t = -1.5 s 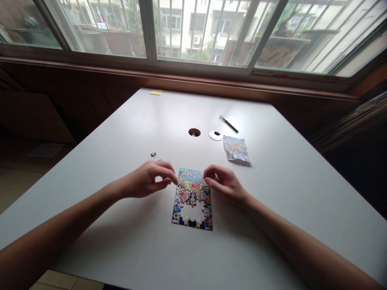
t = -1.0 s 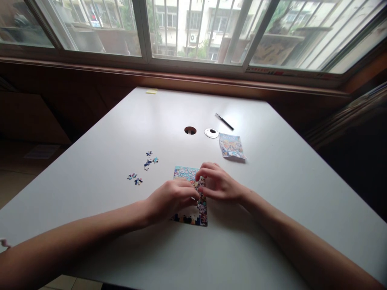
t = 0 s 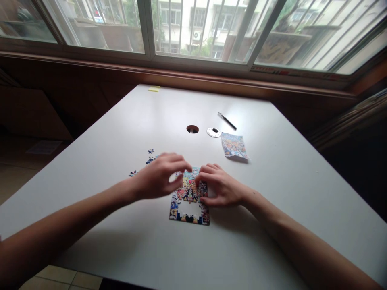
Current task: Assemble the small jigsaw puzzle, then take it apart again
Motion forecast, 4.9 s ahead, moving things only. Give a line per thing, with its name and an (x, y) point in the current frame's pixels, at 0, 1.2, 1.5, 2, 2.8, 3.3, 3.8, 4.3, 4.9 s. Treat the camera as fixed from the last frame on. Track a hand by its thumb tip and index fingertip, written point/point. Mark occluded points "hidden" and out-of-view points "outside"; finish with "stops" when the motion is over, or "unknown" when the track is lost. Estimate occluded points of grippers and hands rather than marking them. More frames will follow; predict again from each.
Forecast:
dark blue patterned jigsaw piece: (140, 179) (140, 179) (140, 179) (140, 179) (140, 179) (140, 179) (140, 179) (147, 177) (151, 180)
navy pronged jigsaw piece: (151, 151) (151, 151) (151, 151) (151, 151) (150, 150) (143, 154) stops
left hand: (181, 175)/(191, 175) (141, 152)/(141, 152) (142, 153)/(141, 153) (144, 154)/(145, 156) (145, 154)/(150, 152) (145, 156)/(147, 153) (142, 162)/(143, 163) (146, 180)/(150, 178) (148, 179)/(149, 180)
right hand: (203, 200)/(198, 188) (209, 168)/(209, 170) (208, 168)/(209, 171) stops

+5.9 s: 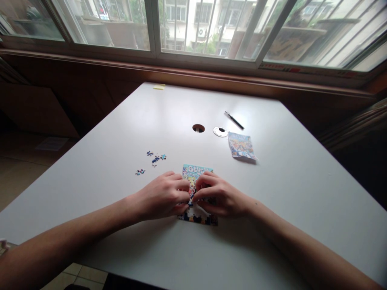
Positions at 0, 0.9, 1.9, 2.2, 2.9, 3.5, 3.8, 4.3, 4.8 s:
blue and white jigsaw piece: (140, 172) (140, 172) (140, 172) (140, 172) (140, 172) (142, 172) (143, 171) (192, 191) (201, 200)
left hand: (187, 202)/(188, 202) (186, 206)/(191, 203) (149, 152)/(152, 150) (149, 153)/(153, 151) (150, 153)/(154, 154) (141, 172)/(139, 173) (140, 171)/(137, 172) (190, 194)/(194, 193) (186, 193)/(191, 194)
right hand: (200, 203)/(194, 203) (204, 201)/(196, 201) (223, 170)/(221, 168) (223, 170)/(221, 168) (222, 171)/(221, 169) (223, 171)/(221, 169) (222, 171)/(220, 169) (199, 198)/(196, 199) (205, 201)/(208, 205)

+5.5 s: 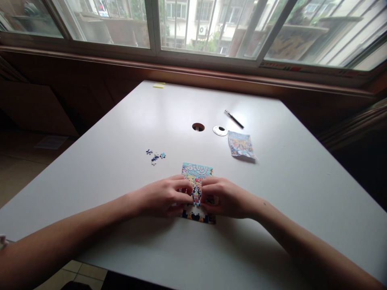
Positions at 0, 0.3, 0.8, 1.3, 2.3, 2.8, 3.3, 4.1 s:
navy pronged jigsaw piece: (149, 151) (149, 151) (149, 151) (149, 152) (195, 189) (205, 203) (203, 205) (202, 205)
left hand: (185, 204)/(194, 207) (183, 205)/(193, 207) (150, 152)/(152, 151) (150, 153)/(149, 152) (192, 195)/(192, 187) (188, 210)/(199, 206) (188, 217)/(205, 208) (188, 202)/(197, 190)
right hand: (205, 203)/(201, 206) (207, 203)/(200, 206) (210, 196)/(206, 201) (214, 178)/(210, 182) (201, 193)/(200, 190) (212, 205)/(215, 206) (213, 203)/(218, 205) (217, 202)/(216, 211)

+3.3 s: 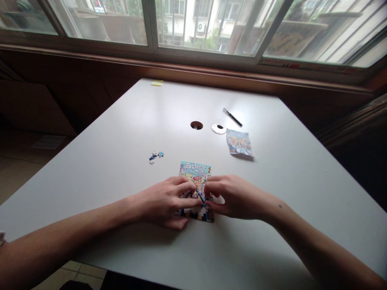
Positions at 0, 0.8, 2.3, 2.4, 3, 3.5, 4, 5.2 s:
navy and cream jigsaw piece: (154, 155) (154, 155) (154, 155) (154, 155) (154, 155) (153, 155) (153, 155) (190, 208)
left hand: (187, 216)/(203, 206) (186, 200)/(196, 189) (161, 157)/(162, 156) (156, 151)/(159, 151) (154, 152)/(158, 153) (157, 154)/(153, 155) (155, 155)/(154, 156) (176, 189)/(183, 193)
right hand: (212, 201)/(216, 203) (216, 200)/(214, 209) (218, 166)/(217, 166) (218, 166)/(217, 166) (218, 166)/(217, 166) (218, 166)/(217, 166) (217, 166)/(216, 167) (198, 205)/(197, 209)

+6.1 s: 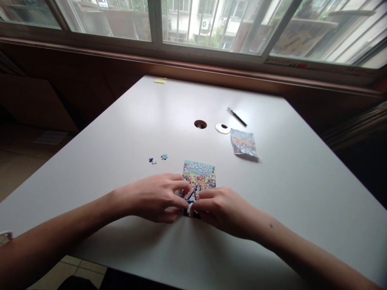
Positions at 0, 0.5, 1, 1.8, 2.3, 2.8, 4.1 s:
light blue jigsaw piece: (164, 156) (164, 156) (166, 157) (167, 159) (170, 160) (168, 160) (200, 205)
left hand: (180, 213)/(189, 215) (153, 160)/(160, 155) (168, 159)/(171, 158) (167, 161)/(168, 162) (170, 162)/(174, 162) (169, 162)/(169, 163) (187, 209)/(199, 213)
right hand: (200, 211)/(197, 218) (208, 193)/(202, 195) (211, 186)/(204, 187) (211, 187)/(204, 188) (211, 187)/(204, 187) (213, 186)/(206, 186) (203, 210)/(204, 210)

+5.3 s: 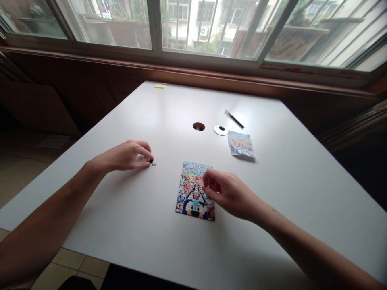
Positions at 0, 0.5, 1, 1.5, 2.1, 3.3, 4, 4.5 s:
navy and cream jigsaw piece: (152, 161) (181, 173) (199, 186) (200, 187) (202, 188) (208, 210) (205, 210) (204, 210)
left hand: (149, 164)/(153, 163) (175, 175)/(176, 175) (196, 193)/(198, 193) (197, 195)/(197, 193) (194, 198)/(203, 189) (191, 207)/(202, 209) (187, 208)/(203, 209) (189, 215)/(199, 215)
right hand: (207, 189)/(208, 189) (203, 186)/(203, 187) (200, 186)/(199, 189) (200, 188)/(201, 187) (200, 190)/(202, 184) (212, 211)/(224, 215) (211, 211)/(221, 216) (210, 205)/(218, 206)

